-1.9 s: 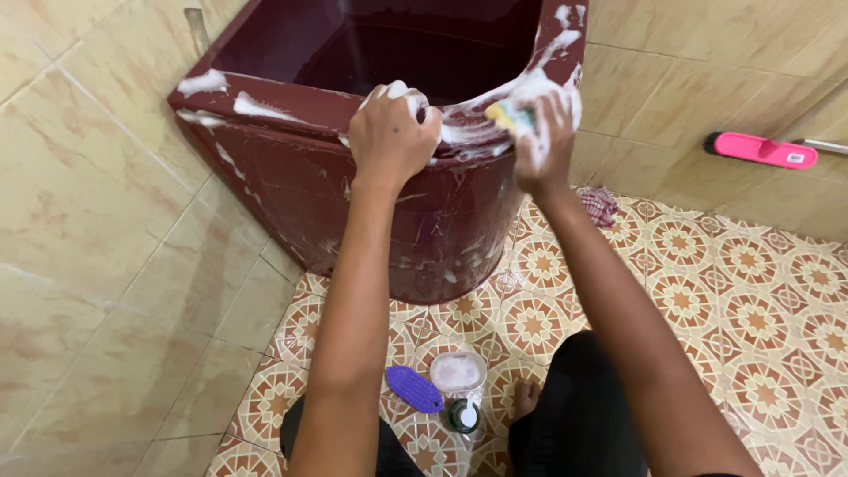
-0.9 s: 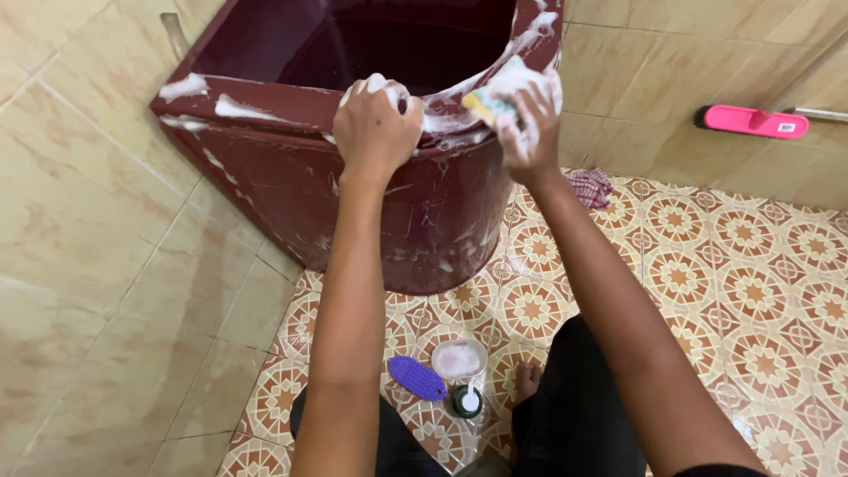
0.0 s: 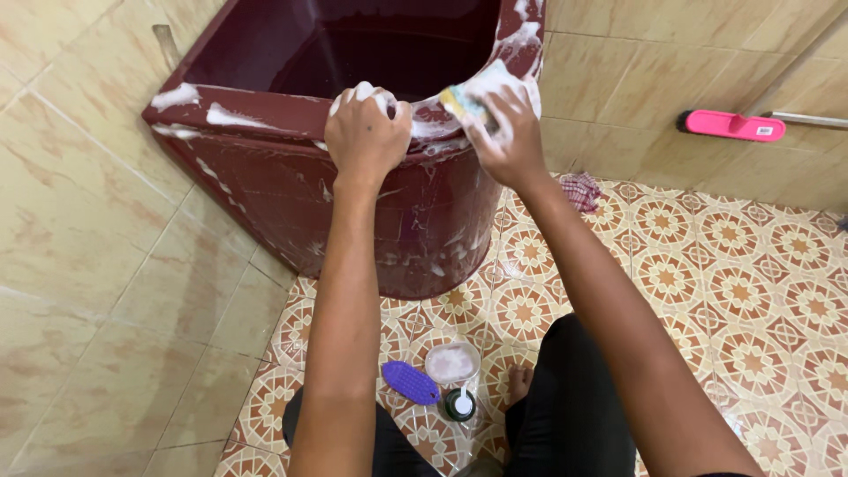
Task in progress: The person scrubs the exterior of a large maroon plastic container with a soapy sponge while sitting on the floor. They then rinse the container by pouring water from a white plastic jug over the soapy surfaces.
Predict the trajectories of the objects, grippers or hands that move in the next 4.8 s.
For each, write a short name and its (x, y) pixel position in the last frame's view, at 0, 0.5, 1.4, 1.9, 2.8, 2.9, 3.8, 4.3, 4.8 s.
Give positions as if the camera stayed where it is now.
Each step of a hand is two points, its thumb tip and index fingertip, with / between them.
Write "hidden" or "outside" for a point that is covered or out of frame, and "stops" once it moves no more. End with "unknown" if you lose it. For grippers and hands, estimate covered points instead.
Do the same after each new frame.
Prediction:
yellow and green soapy sponge: (468, 102) (505, 47) (466, 125) (520, 33) (402, 99) (399, 113) (223, 81) (317, 104) (209, 78)
left hand: (400, 103)/(391, 108) (397, 98)/(387, 102) (402, 109)/(392, 116) (406, 97)/(393, 101) (401, 112)/(393, 80) (413, 136)/(404, 108) (246, 79)/(246, 70) (335, 119)/(340, 106) (226, 84)/(234, 76)
right hand: (469, 118)/(480, 90) (526, 40)/(507, 47) (474, 139)/(473, 116) (531, 40)/(522, 27) (404, 114)/(395, 104) (424, 89)/(413, 86) (360, 107)/(386, 88) (358, 119)/(387, 94) (358, 108)/(384, 84)

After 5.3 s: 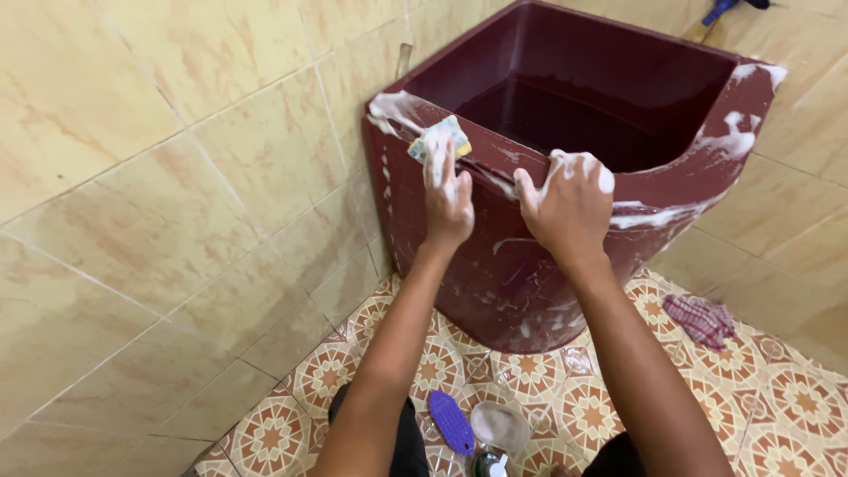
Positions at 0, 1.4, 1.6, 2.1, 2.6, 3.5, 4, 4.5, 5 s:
yellow and green soapy sponge: (441, 140) (388, 215) (384, 160) (386, 205) (388, 226) (395, 268) (378, 188) (382, 213) (386, 172)
left hand: (463, 170)/(450, 137) (391, 210)/(388, 209) (393, 175)/(391, 156) (397, 214)/(390, 202) (384, 225)/(392, 229) (386, 256)/(399, 264) (366, 194)/(377, 180) (402, 218)/(387, 215) (408, 179)/(390, 165)
right hand: (518, 173)/(555, 159) (455, 180)/(478, 150) (459, 181)/(481, 154) (458, 186)/(483, 159) (459, 194)/(486, 163) (452, 198)/(475, 168) stops

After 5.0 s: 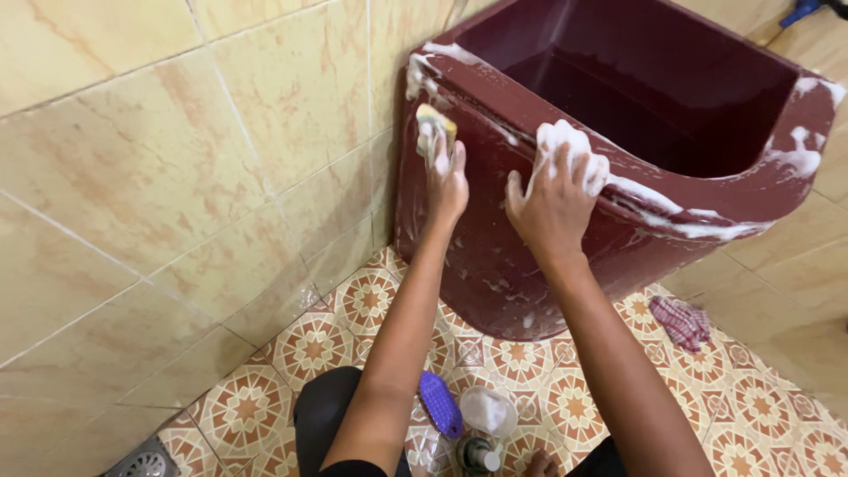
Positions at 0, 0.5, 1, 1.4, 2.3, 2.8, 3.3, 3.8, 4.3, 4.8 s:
yellow and green soapy sponge: (435, 129) (515, 164) (476, 138) (561, 198) (640, 260) (804, 276) (816, 255) (814, 256) outside (696, 279)
left hand: (459, 141)/(438, 122) (539, 198)/(536, 172) (509, 166)/(484, 142) (588, 255)/(596, 216) (692, 200)/(687, 187) (783, 201)/(729, 213) (777, 204)/(735, 203) (756, 210)/(727, 201) (753, 214)/(727, 210) (746, 213)/(721, 204)
right hand: (514, 176)/(549, 140) (570, 193)/(594, 160) (582, 205)/(627, 173) (600, 213)/(631, 179) (569, 281)/(619, 257) (763, 287)/(807, 260) (793, 260)/(837, 240) (771, 265)/(821, 246) (834, 284)/outside (630, 282)/(693, 277)

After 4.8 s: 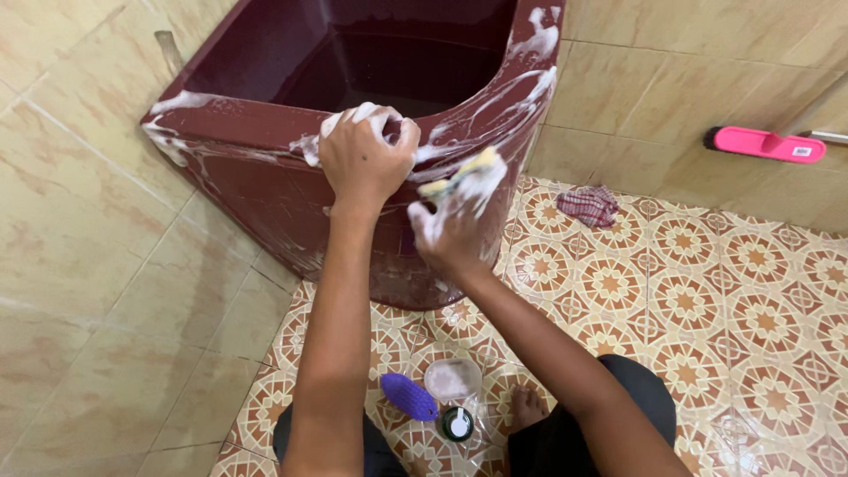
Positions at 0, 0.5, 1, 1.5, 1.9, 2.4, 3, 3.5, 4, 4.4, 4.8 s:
yellow and green soapy sponge: (462, 176) (555, 107) (476, 162) (533, 160) (516, 201) (469, 197) (486, 179) (502, 171) (489, 140) (534, 88) (529, 155)
right hand: (418, 208)/(462, 175) (550, 114)/(562, 96) (427, 193)/(476, 160) (519, 180)/(542, 159) (496, 230)/(517, 204) (426, 234)/(463, 199) (442, 217)/(475, 188) (465, 194)/(506, 164) (468, 172)/(493, 135) (538, 102)/(530, 90) (512, 176)/(532, 159)

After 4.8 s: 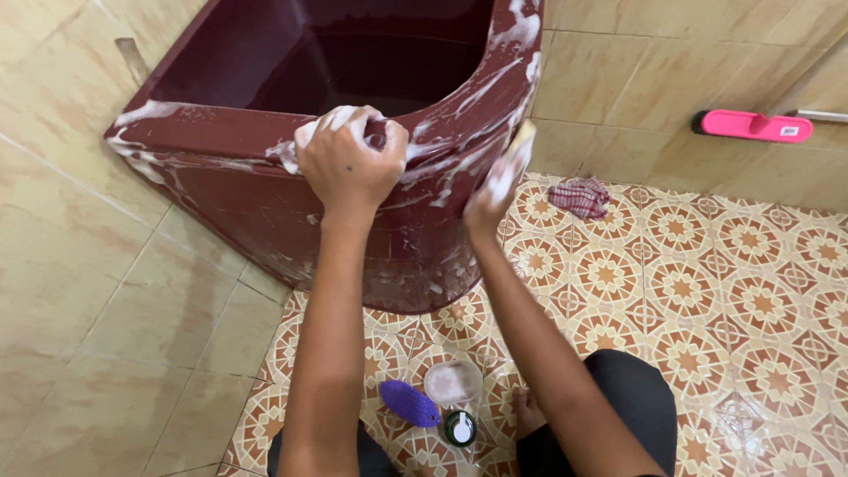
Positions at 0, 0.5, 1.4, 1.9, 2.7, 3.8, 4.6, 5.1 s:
yellow and green soapy sponge: (519, 143) (515, 143) (453, 186) (499, 198) (496, 210) (496, 228) (455, 197) (503, 129)
right hand: (502, 166)/(522, 148) (502, 162)/(518, 145) (422, 226)/(458, 193) (481, 208)/(498, 199) (473, 221)/(488, 212) (490, 218)/(487, 220) (421, 235)/(456, 193) (477, 156)/(501, 130)

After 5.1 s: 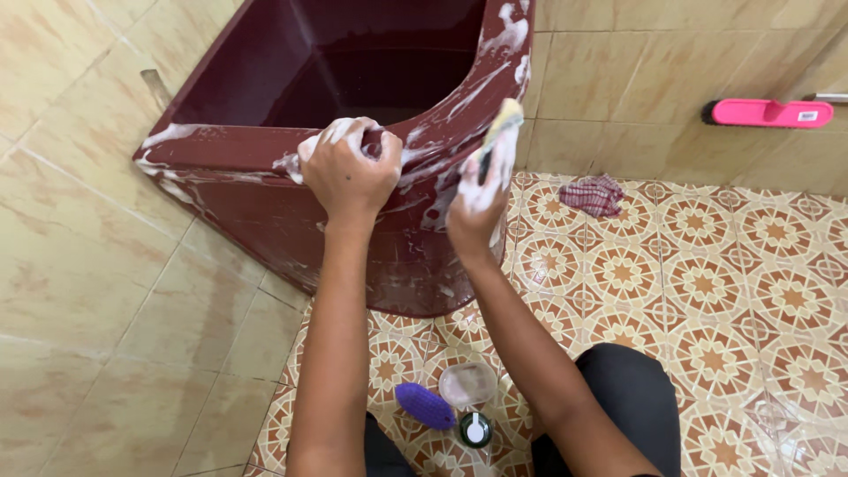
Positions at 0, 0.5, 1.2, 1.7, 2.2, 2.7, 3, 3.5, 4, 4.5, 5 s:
yellow and green soapy sponge: (501, 130) (475, 88) (420, 133) (507, 53) (475, 89) (471, 102) (508, 100) (503, 194) (493, 163) (499, 157) (411, 233)
right hand: (476, 157)/(498, 132) (483, 97)/(476, 92) (420, 152)/(422, 140) (523, 61)/(513, 58) (475, 109)/(476, 95) (480, 124)/(485, 88) (501, 140)/(510, 123) (476, 205)/(505, 193) (400, 240)/(429, 198) (455, 193)/(502, 161) (388, 269)/(405, 235)

